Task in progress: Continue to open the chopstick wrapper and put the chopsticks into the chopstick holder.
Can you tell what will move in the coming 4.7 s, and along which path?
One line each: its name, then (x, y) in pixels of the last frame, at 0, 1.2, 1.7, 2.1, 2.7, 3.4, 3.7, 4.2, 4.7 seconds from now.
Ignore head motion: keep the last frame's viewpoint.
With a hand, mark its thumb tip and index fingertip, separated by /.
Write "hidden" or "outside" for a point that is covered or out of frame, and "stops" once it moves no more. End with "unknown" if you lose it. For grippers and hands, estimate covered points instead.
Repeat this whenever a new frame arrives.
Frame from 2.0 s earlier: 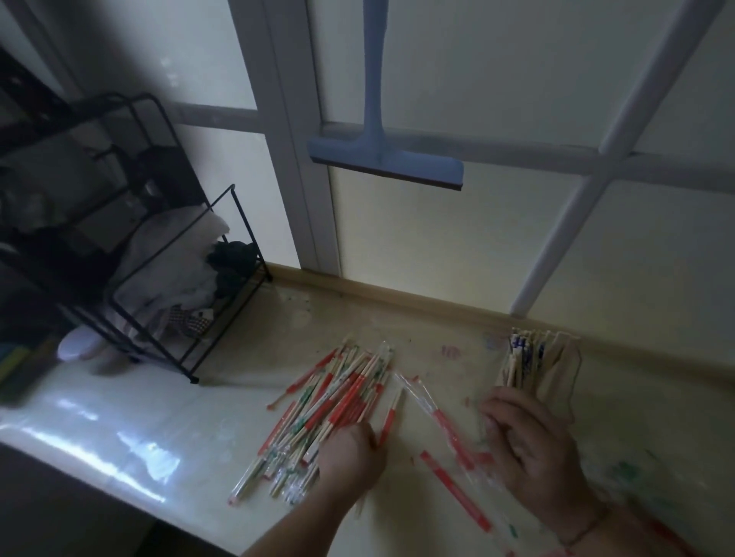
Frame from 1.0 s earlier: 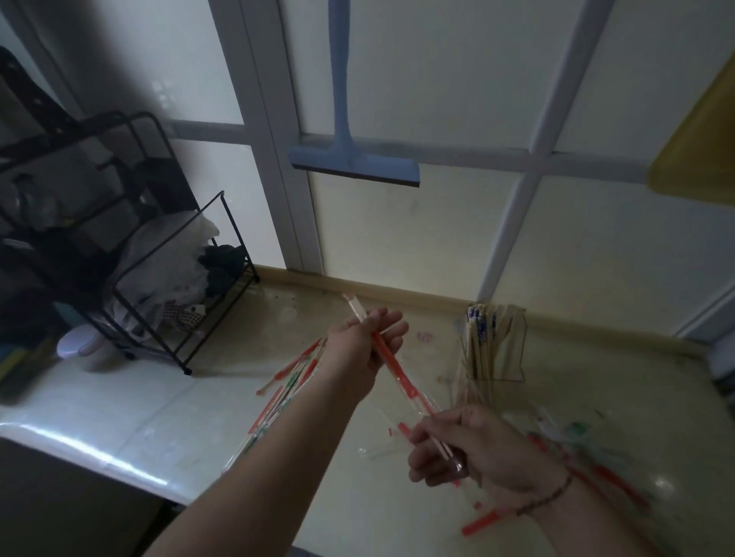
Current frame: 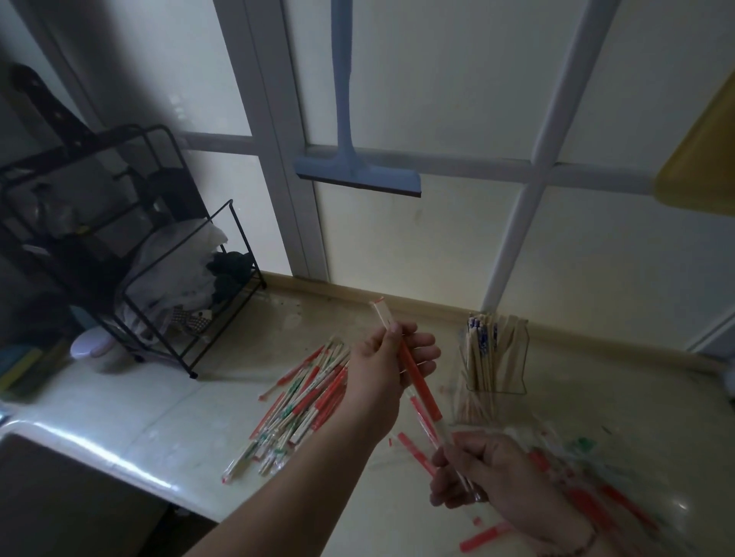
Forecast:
pair of wooden chopsticks: (426, 399) hidden hidden hidden (503, 363) (510, 349) hidden hidden hidden
red and clear chopstick wrapper: (425, 396) hidden hidden (411, 407) (411, 407) (411, 407) (411, 409) (459, 440) hidden
red and clear chopstick wrapper: (423, 420) (423, 420) (423, 420) (423, 420) (423, 420) (423, 420) (423, 420) (460, 433) (548, 440)
red and clear chopstick wrapper: (420, 458) (420, 458) (420, 458) (420, 458) (420, 458) (420, 458) (420, 458) (423, 457) (501, 464)
red and clear chopstick wrapper: (488, 535) (488, 535) (488, 535) (488, 535) (488, 535) (488, 535) (488, 535) (488, 535) outside

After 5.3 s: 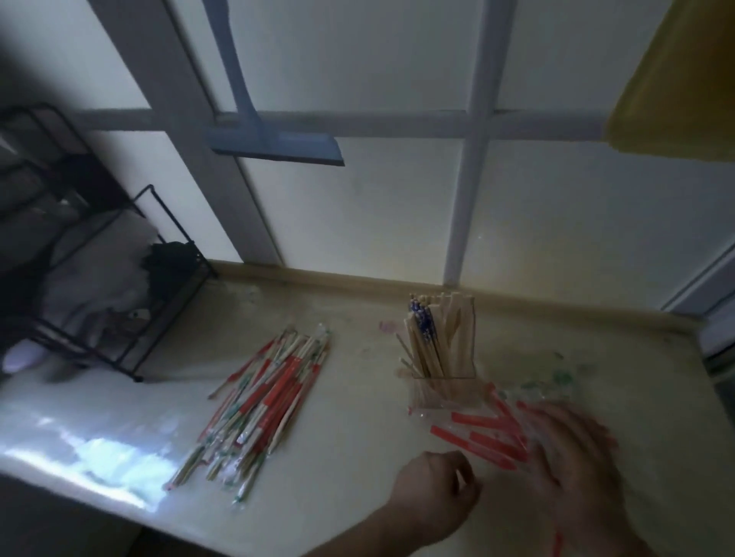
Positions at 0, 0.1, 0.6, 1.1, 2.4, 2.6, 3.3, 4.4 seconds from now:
pair of wooden chopsticks: hidden hidden hidden (322, 386) (398, 407) (399, 399) (420, 428) (454, 337)
green and clear chopstick wrapper: hidden hidden hidden (280, 377) (356, 428) (363, 438) (363, 474) (436, 454)
left hand: (479, 478)/(466, 474) (408, 449)/(396, 448) (279, 411)/(278, 407) (309, 420)/(305, 432) (373, 323)/(383, 325) (389, 344)/(405, 354) (425, 422)/(428, 431) (417, 453)/(426, 448)
right hand: (532, 431)/(523, 413) (462, 437)/(448, 427) (321, 416)/(309, 410) (327, 389)/(318, 411) (399, 442)/(396, 462) (400, 430)/(393, 455) (494, 356)/(482, 348) (454, 308)/(449, 295)

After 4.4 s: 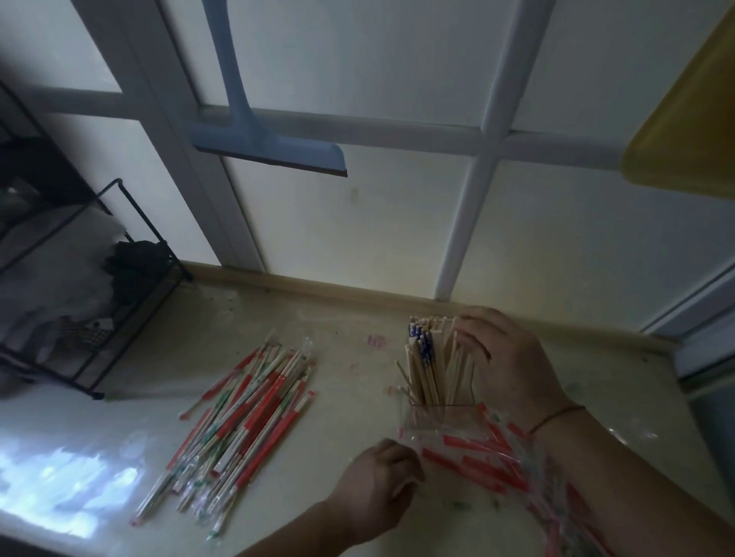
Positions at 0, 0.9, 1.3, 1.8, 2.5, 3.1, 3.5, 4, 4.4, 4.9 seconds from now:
green and clear chopstick wrapper: (442, 497) hidden hidden hidden (399, 492) stops
pair of wooden chopsticks: hidden (310, 407) (328, 407) (343, 413) (411, 484) (577, 412) (476, 423) (491, 460) (508, 366) (461, 371)
red and clear chopstick wrapper: hidden (330, 407) (349, 401) (364, 407) (400, 474) (427, 490) (422, 511) stops
left hand: (413, 483)/(421, 478) (299, 389)/(310, 395) (302, 341)/(315, 347) (331, 364)/(344, 367) (431, 472)/(437, 488) (452, 480)/(444, 451) (487, 411)/(516, 416) (501, 443)/(515, 459) (471, 438)/(468, 410) (409, 443)/(417, 445)
right hand: (461, 336)/(455, 322) (324, 466)/(341, 440) (358, 465)/(350, 487) (366, 469)/(358, 490) (465, 414)/(446, 421) (676, 394)/(656, 394) (544, 434)/(524, 434) (489, 410)/(479, 377) (541, 319)/(542, 295) (460, 355)/(459, 337)

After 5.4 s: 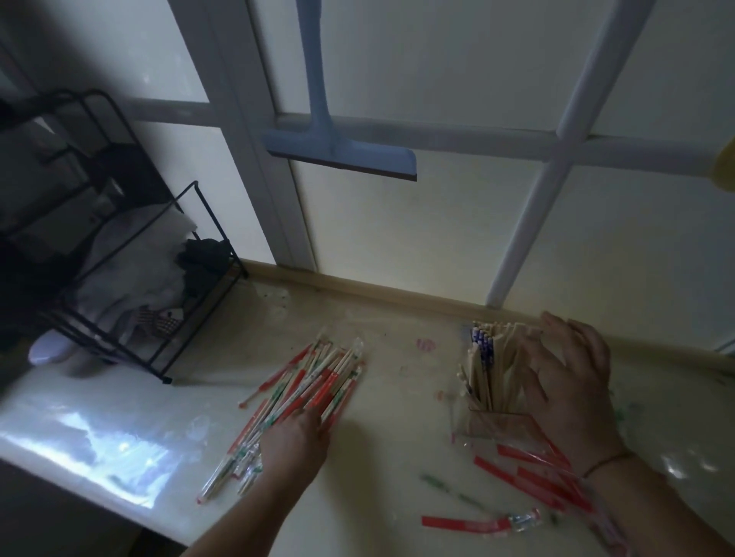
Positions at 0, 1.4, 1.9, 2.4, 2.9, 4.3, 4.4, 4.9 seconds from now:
pair of wooden chopsticks: hidden (434, 444) (436, 456) (499, 411) (480, 429) (634, 353) (582, 352) (505, 373)
green and clear chopstick wrapper: hidden (432, 447) (437, 464) (505, 414) (482, 433) (467, 490) (472, 490) (455, 476)
left hand: (332, 428)/(320, 418) (384, 354)/(398, 346) (383, 359)/(394, 363) (372, 406)/(374, 390) (457, 478)/(459, 499) (445, 487)/(441, 500) (454, 482)/(445, 489) (430, 460)/(428, 442)
right hand: (529, 362)/(524, 336) (451, 498)/(442, 506) (448, 500)/(439, 511) (554, 380)/(546, 390) (499, 381)/(484, 383) (723, 289)/(691, 293) (622, 297)/(608, 295) (500, 355)/(501, 335)

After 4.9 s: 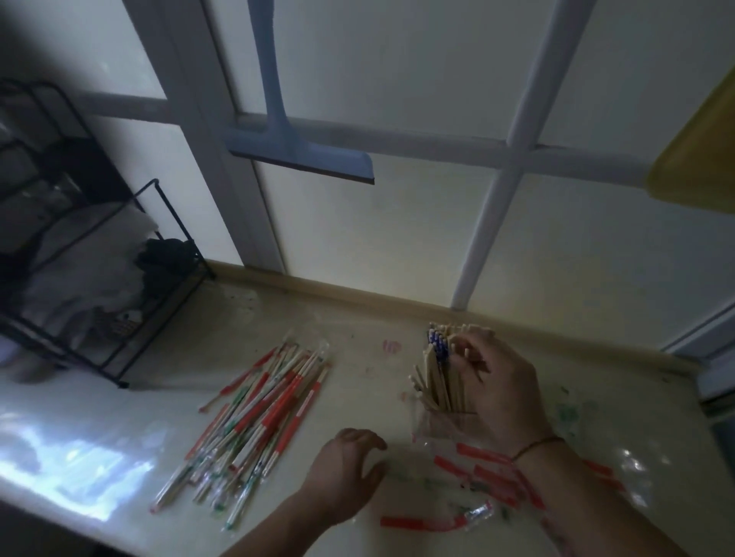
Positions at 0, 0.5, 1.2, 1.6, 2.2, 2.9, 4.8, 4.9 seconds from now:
pair of wooden chopsticks: hidden hidden (327, 415) (359, 422) (361, 420) (439, 440) (721, 440) (688, 440)
red and clear chopstick wrapper: hidden hidden (351, 415) (379, 414) (373, 408) (444, 423) (442, 493) (445, 501)
left hand: (387, 461)/(387, 443) (288, 403)/(273, 401) (308, 399)/(315, 383) (319, 332)/(343, 332) (326, 338)/(339, 338) (405, 524)/(401, 529) (370, 475)/(377, 484) (378, 458)/(375, 446)
right hand: (453, 355)/(454, 336) (419, 340)/(414, 337) (350, 430)/(349, 437) (365, 470)/(357, 475) (370, 482)/(366, 487) (462, 375)/(453, 372) outside outside

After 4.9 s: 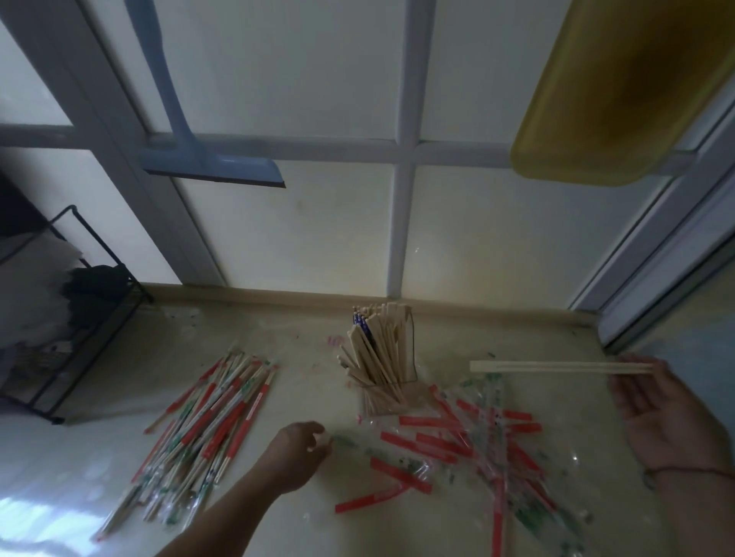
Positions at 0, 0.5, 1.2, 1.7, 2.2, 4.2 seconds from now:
pair of wooden chopsticks: (563, 368) (390, 360) (406, 315) hidden hidden hidden
left hand: (326, 442)/(324, 433) (406, 363)/(425, 368) (373, 314)/(374, 305) (287, 359)/(288, 348) (238, 416)/(231, 416) (262, 342)/(280, 334)
right hand: (652, 354)/(642, 362) (459, 384)/(444, 380) (413, 276)/(411, 256) (407, 315)/(407, 302) (297, 330)/(285, 316) (351, 501)/(351, 516)

